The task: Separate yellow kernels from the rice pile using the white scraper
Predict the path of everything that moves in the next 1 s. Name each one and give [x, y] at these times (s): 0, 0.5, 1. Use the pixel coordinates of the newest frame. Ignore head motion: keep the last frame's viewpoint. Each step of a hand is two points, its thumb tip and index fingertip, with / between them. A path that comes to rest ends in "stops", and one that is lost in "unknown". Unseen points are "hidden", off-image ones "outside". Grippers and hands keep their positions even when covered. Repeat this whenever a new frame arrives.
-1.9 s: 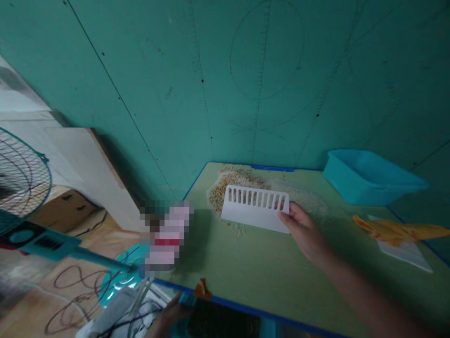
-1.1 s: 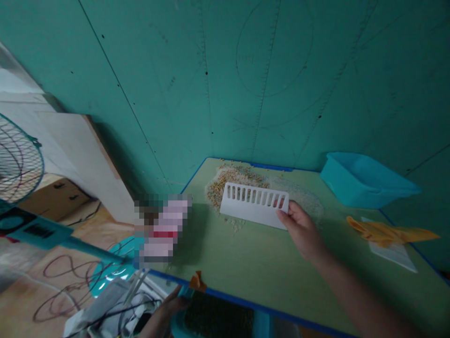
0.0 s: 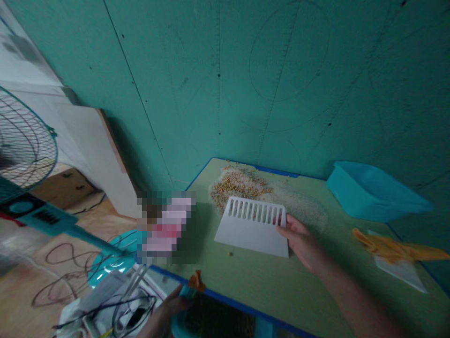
white slotted scraper: [253, 227] [259, 258] [255, 268]
teal bin with kernels: [222, 319] [253, 336] outside
left hand: [188, 301]/[185, 292] [209, 317]/[209, 302] [216, 322]/[224, 290]
right hand: [275, 227]/[271, 222] [287, 262]/[277, 254] [287, 277]/[274, 269]

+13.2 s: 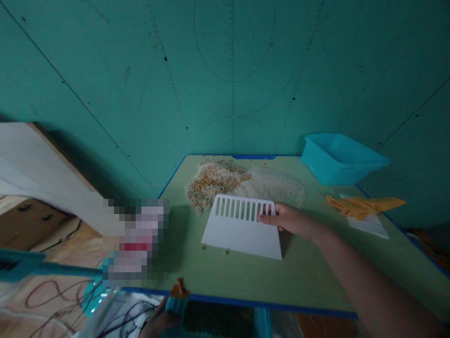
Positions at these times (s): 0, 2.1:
white slotted scraper: [243, 226] [229, 250]
teal bin with kernels: [218, 320] [199, 333]
left hand: [176, 311]/[172, 303] [156, 326]/[164, 305]
right hand: [256, 220]/[256, 221] [243, 234]/[242, 235]

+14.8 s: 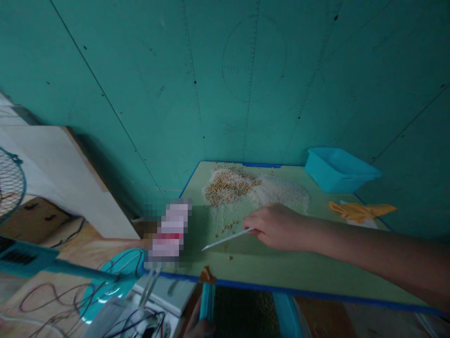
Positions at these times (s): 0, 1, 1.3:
white slotted scraper: [229, 238] [263, 213] [261, 218]
right hand: [253, 231]/[251, 234] [282, 219]/[281, 220] [279, 220]/[278, 222]

